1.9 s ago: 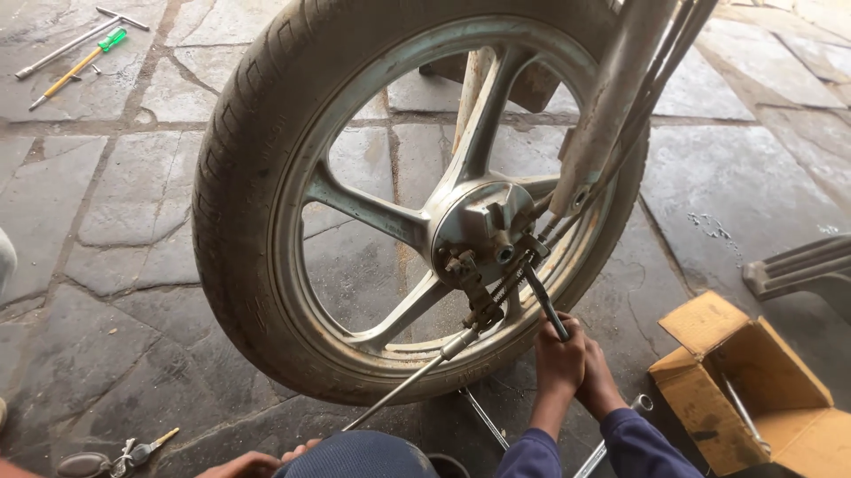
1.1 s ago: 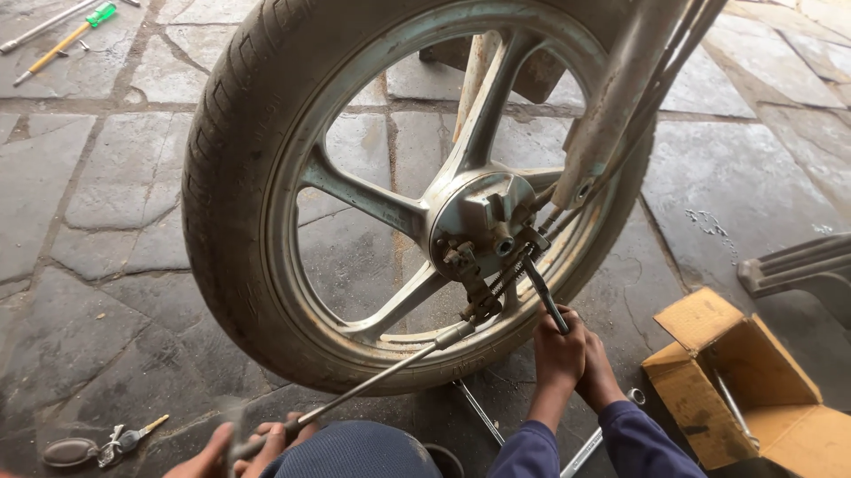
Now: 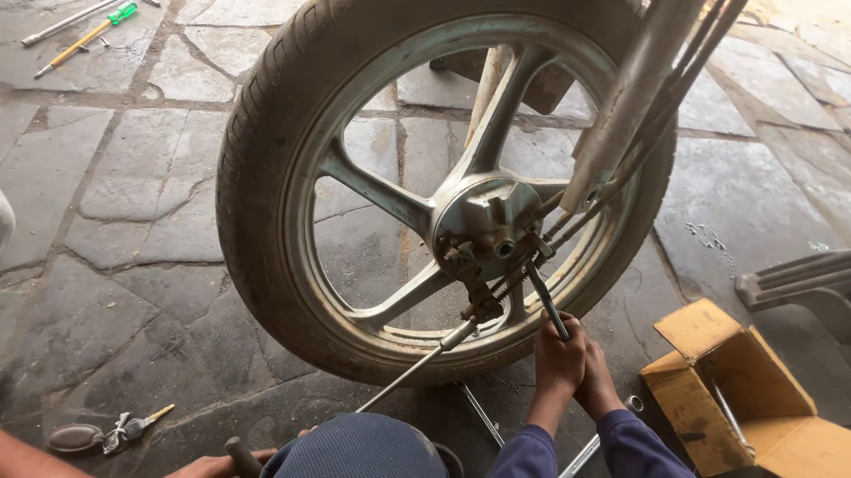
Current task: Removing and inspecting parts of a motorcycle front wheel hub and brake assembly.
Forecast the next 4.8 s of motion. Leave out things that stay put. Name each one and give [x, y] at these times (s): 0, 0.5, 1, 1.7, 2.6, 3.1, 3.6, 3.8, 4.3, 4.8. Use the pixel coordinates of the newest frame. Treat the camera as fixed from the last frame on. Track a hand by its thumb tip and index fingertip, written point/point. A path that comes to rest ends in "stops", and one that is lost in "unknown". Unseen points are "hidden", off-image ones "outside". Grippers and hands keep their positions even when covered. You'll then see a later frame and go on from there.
metal pliers: [549, 304] [549, 305] [550, 306] [551, 305] [548, 300] [544, 304] [568, 316] [583, 312] [576, 308] [615, 353]
left hand: [573, 323]/[571, 324] [575, 324]/[571, 325] [575, 325]/[574, 327] [574, 322]/[572, 324] [571, 321]/[568, 320] [568, 321]/[563, 319] [625, 330]/[594, 322] [650, 321]/[612, 308] [639, 306]/[611, 302] [634, 392]/[598, 377]
right hand: [560, 348]/[557, 339] [557, 355]/[559, 342] [563, 347]/[557, 341] [560, 349]/[557, 338] [559, 346]/[556, 339] [562, 340]/[552, 341] [607, 371]/[603, 346] [647, 368]/[645, 359] [646, 350]/[657, 351] [648, 419]/[638, 404]

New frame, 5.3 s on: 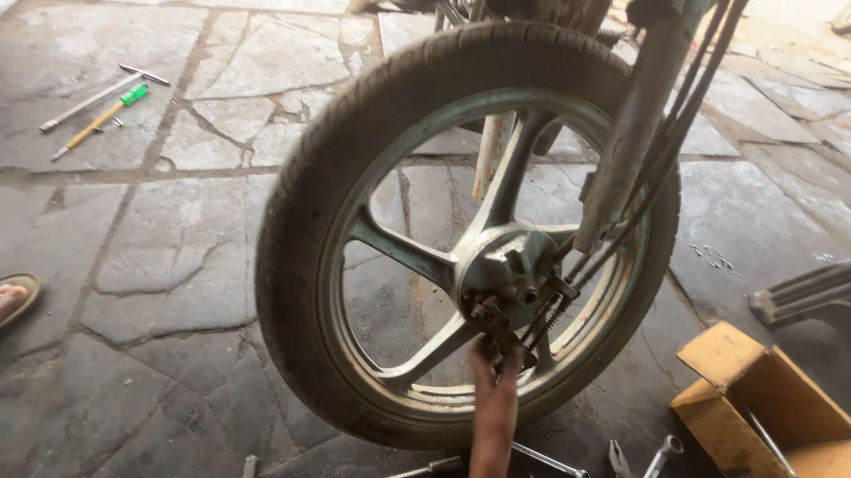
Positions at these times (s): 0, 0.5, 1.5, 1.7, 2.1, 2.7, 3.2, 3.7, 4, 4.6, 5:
round drum brake plate with lever: [511, 280] [502, 293] [506, 287] [505, 292] [504, 272] [508, 282] [493, 291] [503, 276] [502, 286] [508, 293] [509, 295]
left hand: [512, 345]/[487, 343] [512, 356]/[501, 342] [511, 343]/[504, 330] [511, 346]/[507, 329] [498, 315]/[490, 305] [496, 322]/[494, 313] [483, 340]/[479, 325] [497, 304]/[467, 300] [491, 310]/[469, 313] [502, 319]/[480, 325] [510, 323]/[484, 327]
right hand: [596, 447]/[596, 426] [569, 279]/[567, 275] [541, 272]/[541, 234] [546, 281]/[535, 238] [596, 283]/[576, 278] [558, 279]/[545, 284] [542, 281]/[548, 283] [552, 276]/[554, 275] [548, 288]/[553, 294] [558, 294]/[563, 299] [558, 286]/[551, 288]

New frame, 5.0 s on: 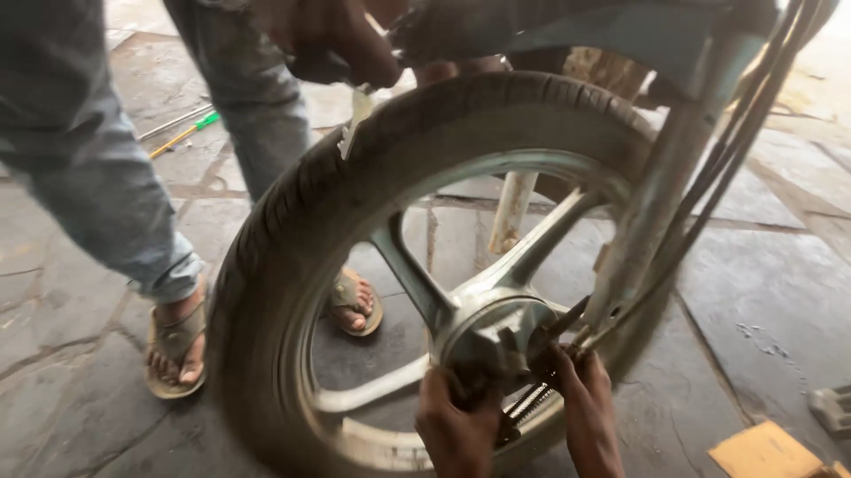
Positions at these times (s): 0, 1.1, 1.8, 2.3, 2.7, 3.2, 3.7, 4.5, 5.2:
round drum brake plate with lever: [500, 352] [515, 342] [519, 347] [522, 344] [519, 342] [518, 343] [529, 346] [494, 354] [511, 340]
motorcycle alloy wheel with tyre: [472, 321] [485, 319] [490, 323] [493, 315] [487, 313] [494, 313] [481, 321] [468, 313] [484, 320]
left hand: [496, 385]/[466, 385] [517, 392]/[487, 363] [512, 376]/[494, 362] [495, 368]/[485, 366] [502, 380]/[488, 372] [497, 367]/[483, 362] [456, 319]/[435, 309] [455, 263]/[452, 282] [471, 344]/[449, 330]
right hand: [559, 347]/[555, 346] [576, 341]/[564, 346] [579, 354]/[568, 349] [582, 350]/[570, 346] [586, 344]/[570, 345] [589, 353]/[578, 354] [579, 342]/[576, 341] [461, 349]/[465, 333] [616, 365]/[589, 350]

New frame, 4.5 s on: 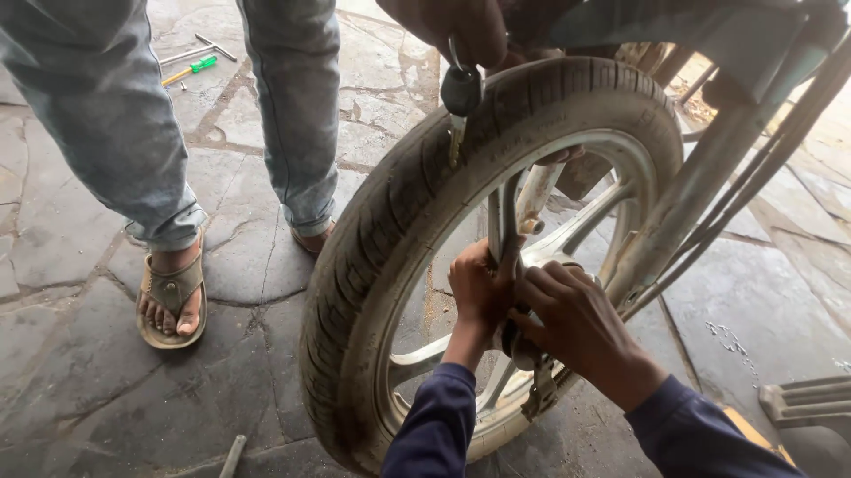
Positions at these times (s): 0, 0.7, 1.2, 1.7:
round drum brake plate with lever: [548, 325] [559, 314] [564, 322] [616, 402]
left hand: [520, 236]/[506, 254] [531, 314]/[508, 299] [525, 305]/[517, 307] [604, 387]/[595, 392]
right hand: [514, 318]/[519, 304] [652, 346]/[622, 331] [628, 330]/[605, 322] [672, 371]/[656, 370]

